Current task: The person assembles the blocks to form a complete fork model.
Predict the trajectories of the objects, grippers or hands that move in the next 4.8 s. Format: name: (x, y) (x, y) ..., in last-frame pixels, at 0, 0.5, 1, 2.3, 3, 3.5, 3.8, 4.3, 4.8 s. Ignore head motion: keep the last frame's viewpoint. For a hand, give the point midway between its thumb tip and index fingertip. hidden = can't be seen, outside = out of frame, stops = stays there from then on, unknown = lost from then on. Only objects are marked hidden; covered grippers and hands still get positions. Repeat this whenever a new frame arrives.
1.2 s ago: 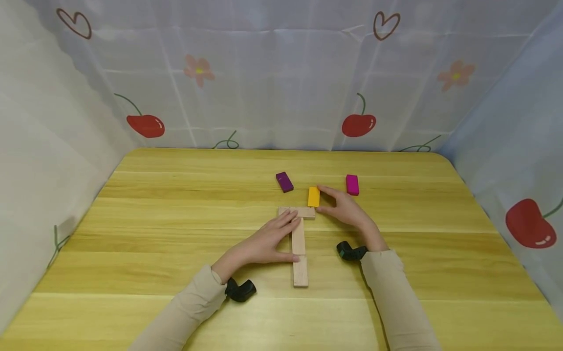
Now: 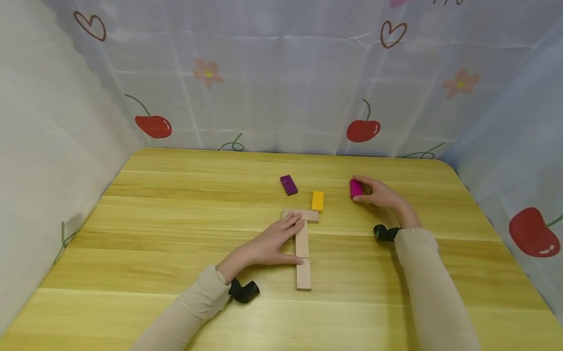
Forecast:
magenta block: (356, 189) (356, 189) (341, 182) (300, 194) (300, 198) stops
right hand: (356, 188) (357, 187) (342, 181) (300, 193) (300, 195) (301, 197) (302, 195) (311, 207) (308, 228)

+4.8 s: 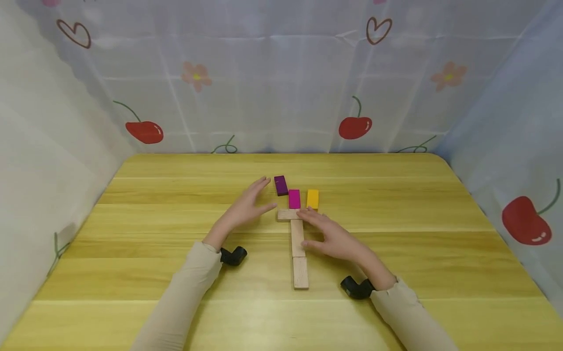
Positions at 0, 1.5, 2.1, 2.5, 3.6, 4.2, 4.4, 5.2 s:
dark purple block: (281, 185) (275, 188) (273, 196) stops

